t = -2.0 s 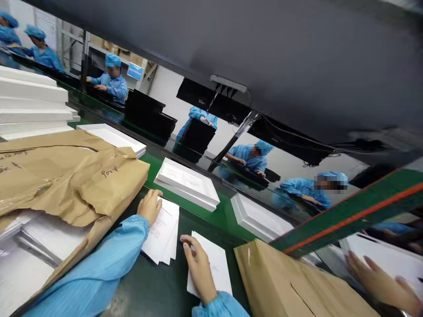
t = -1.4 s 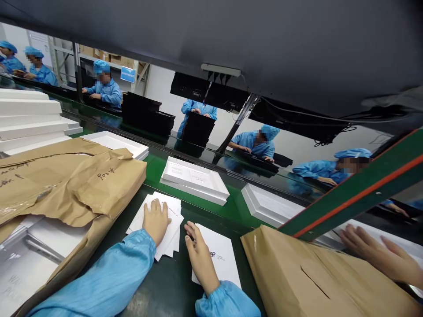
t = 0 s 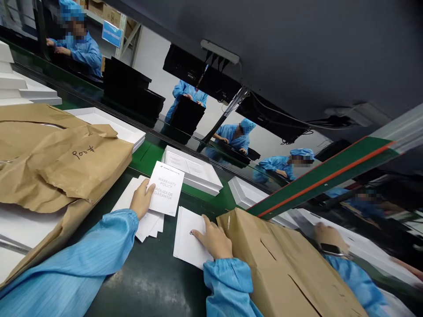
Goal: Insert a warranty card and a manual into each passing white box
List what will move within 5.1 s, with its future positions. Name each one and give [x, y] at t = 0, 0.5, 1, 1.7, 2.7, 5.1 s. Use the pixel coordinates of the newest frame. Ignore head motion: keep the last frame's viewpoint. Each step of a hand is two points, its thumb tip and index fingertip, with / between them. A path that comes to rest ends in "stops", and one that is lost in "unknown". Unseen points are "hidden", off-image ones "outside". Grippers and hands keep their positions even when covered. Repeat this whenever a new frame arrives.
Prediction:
white warranty card: [165, 188] [165, 189] [166, 189] [165, 189] [174, 193] [144, 170]
white manual booklet: [193, 238] [196, 235] [196, 235] [214, 217] [193, 203] [164, 149]
left hand: [154, 184]/[156, 186] [154, 185]/[155, 189] [154, 185]/[156, 189] [154, 186]/[155, 189] [173, 202]/[174, 193] [139, 171]/[138, 172]
right hand: [195, 228]/[202, 215] [204, 224]/[208, 225] [207, 227]/[209, 229] [234, 212]/[234, 212] [179, 211]/[175, 205] [155, 145]/[154, 145]

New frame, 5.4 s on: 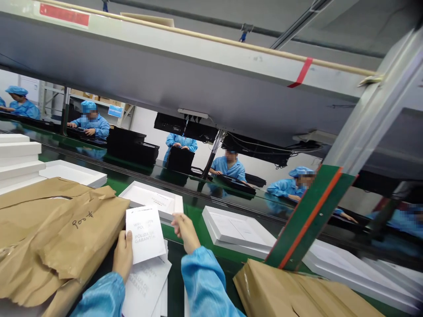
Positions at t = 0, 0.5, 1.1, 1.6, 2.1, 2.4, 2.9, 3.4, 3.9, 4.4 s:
white warranty card: [145, 233] [191, 275] [157, 197] [160, 204] [168, 216] stops
white warranty card: [145, 286] [145, 286] [145, 286] [145, 286] [145, 286] [149, 288] [157, 298] [146, 252] [149, 254] [154, 259]
white manual booklet: [214, 305] [214, 305] [214, 305] [214, 305] [214, 305] [214, 305] [214, 305] [214, 305] [214, 305] [200, 269]
left hand: [134, 231]/[133, 239] [173, 275]/[174, 256] [146, 195]/[146, 193] [146, 196]/[143, 191] [148, 206]/[148, 202] [146, 269]/[147, 258] [162, 287]/[160, 251] [140, 234]/[139, 233] [142, 238]/[142, 240] [145, 241]/[147, 241]
right hand: [174, 215]/[172, 217] [196, 266]/[199, 271] [197, 259]/[195, 263] [194, 260]/[193, 266] [188, 264]/[185, 268] [180, 274]/[178, 269] [179, 280]/[178, 267] [203, 272]/[202, 268] outside/[234, 316] [215, 277]/[214, 275]

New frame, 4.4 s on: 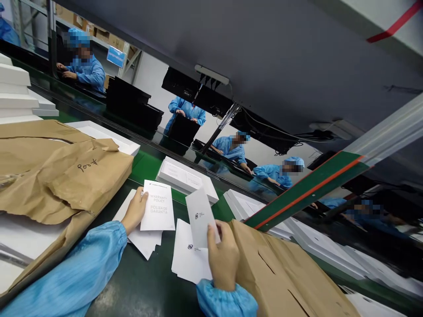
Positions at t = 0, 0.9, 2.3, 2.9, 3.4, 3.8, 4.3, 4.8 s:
white warranty card: [157, 206] [156, 204] [175, 204] [167, 187] [158, 188] stops
white manual booklet: [202, 217] [175, 206] [196, 199] [181, 207] stops
left hand: [149, 192]/[150, 193] [162, 203]/[165, 195] [157, 213]/[154, 200] [159, 204]/[159, 204] [154, 200]/[154, 196] stops
right hand: [210, 225]/[208, 224] [187, 219]/[184, 223] [202, 214]/[203, 207] [193, 218]/[188, 221] [195, 219]/[188, 217] stops

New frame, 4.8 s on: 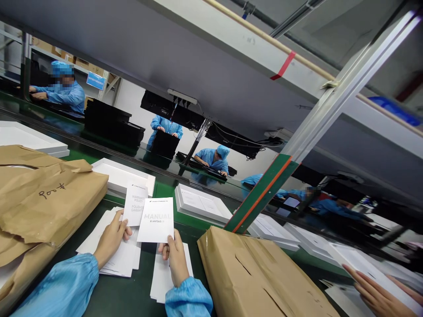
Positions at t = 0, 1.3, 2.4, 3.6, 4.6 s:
white warranty card: [135, 205] hidden [145, 186] stops
white manual booklet: [156, 220] [167, 215] [144, 186] [169, 198] [169, 198]
white warranty card: hidden [116, 236] [116, 236] [129, 241] [128, 239]
right hand: [169, 231]/[165, 230] [177, 228]/[174, 224] [162, 197]/[159, 195] [127, 268]/[126, 253] [147, 237]/[153, 225]

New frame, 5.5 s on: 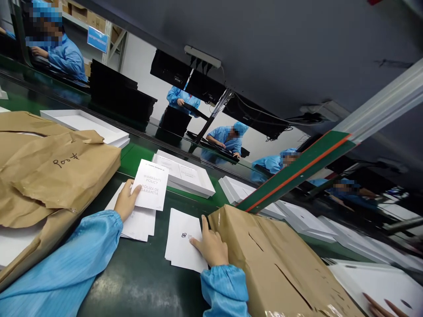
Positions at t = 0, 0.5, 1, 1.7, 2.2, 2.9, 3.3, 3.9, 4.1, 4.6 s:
white manual booklet: [186, 239] [207, 207] [171, 192] [175, 188] [173, 189] [169, 193] stops
left hand: [140, 186]/[139, 187] [145, 190]/[144, 187] [155, 197]/[154, 189] [156, 199]/[157, 191] [154, 200]/[156, 193] stops
right hand: [195, 238]/[203, 217] [213, 199]/[213, 201] [167, 197]/[163, 189] [180, 200]/[178, 198] [179, 201]/[177, 202] [176, 203]/[174, 206] stops

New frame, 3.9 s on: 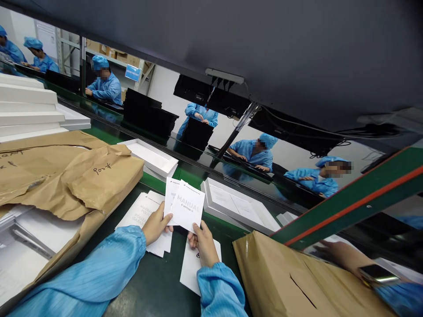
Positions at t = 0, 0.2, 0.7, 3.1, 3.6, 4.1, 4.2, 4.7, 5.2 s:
white warranty card: [172, 201] [171, 201] [171, 201] hidden [165, 159] stops
white manual booklet: [188, 206] [188, 206] [188, 207] hidden [203, 196] [182, 166] [189, 174] stops

